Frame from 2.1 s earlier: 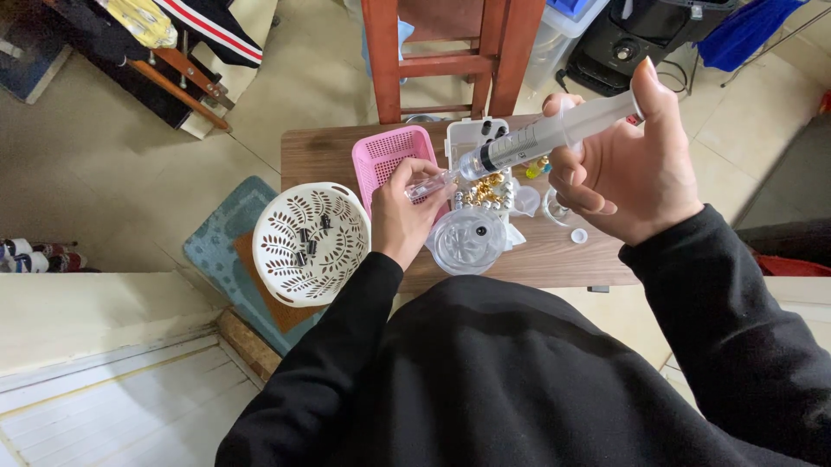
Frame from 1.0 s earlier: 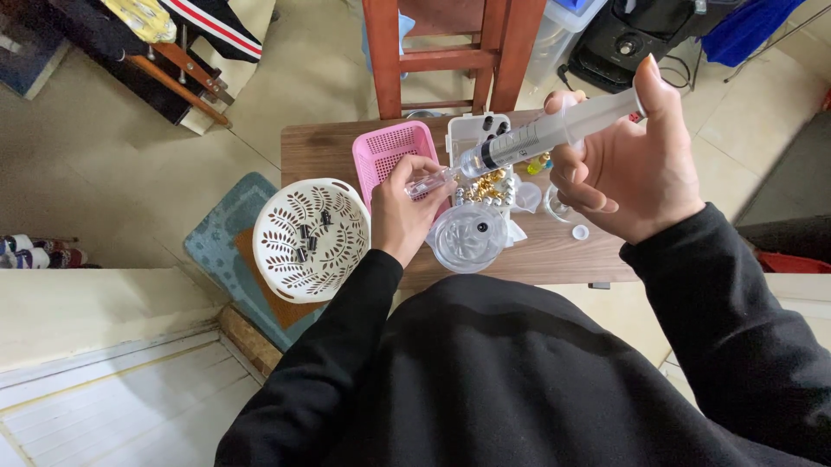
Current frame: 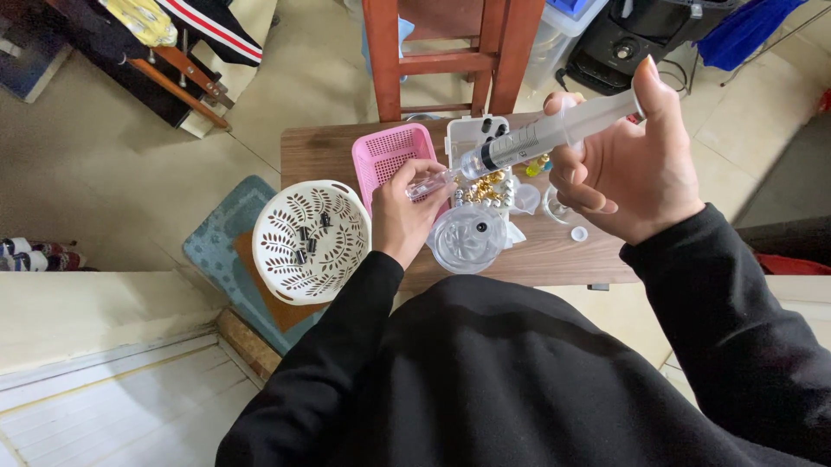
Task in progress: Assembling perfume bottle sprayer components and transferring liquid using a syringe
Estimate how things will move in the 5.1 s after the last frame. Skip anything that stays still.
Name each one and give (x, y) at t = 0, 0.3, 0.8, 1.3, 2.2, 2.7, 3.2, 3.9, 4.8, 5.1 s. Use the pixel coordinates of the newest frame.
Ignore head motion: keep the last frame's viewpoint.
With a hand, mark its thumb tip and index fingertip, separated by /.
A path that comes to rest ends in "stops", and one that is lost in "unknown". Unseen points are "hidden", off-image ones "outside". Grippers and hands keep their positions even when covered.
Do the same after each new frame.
large clear plastic syringe: (551, 131) (552, 136) (560, 142) (557, 145) (558, 145) (558, 145) (559, 144) (559, 145) (554, 146) (550, 149)
right hand: (643, 62)/(551, 113) (647, 70)/(554, 120) (660, 75)/(563, 126) (658, 83)/(558, 129) (655, 83)/(558, 129) (656, 81)/(560, 128) (655, 82)/(559, 127) (657, 83)/(563, 130) (654, 83)/(555, 131) (645, 87)/(552, 130)

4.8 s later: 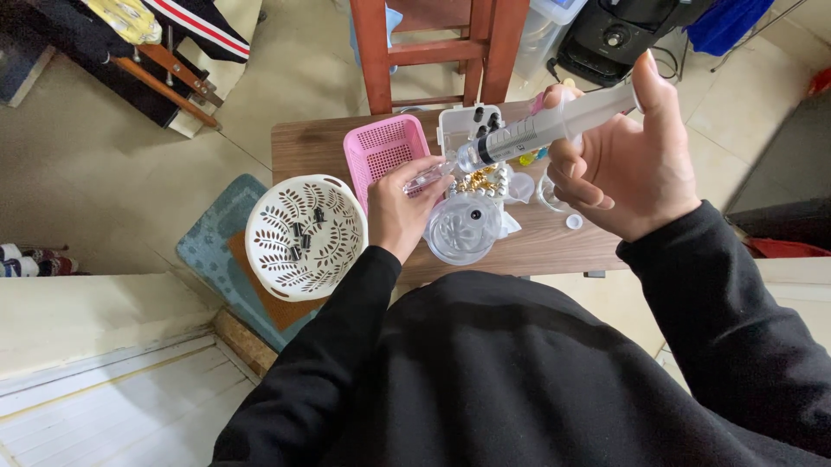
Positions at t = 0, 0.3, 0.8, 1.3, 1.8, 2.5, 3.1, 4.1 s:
large clear plastic syringe: (547, 126) (543, 130) (537, 135) (526, 139) (538, 138) (535, 132) (540, 130) (544, 128)
right hand: (646, 57)/(548, 110) (638, 61)/(545, 109) (620, 69)/(519, 118) (600, 75)/(515, 127) (625, 70)/(510, 114) (624, 66)/(524, 112) (630, 63)/(540, 113) (639, 58)/(543, 112)

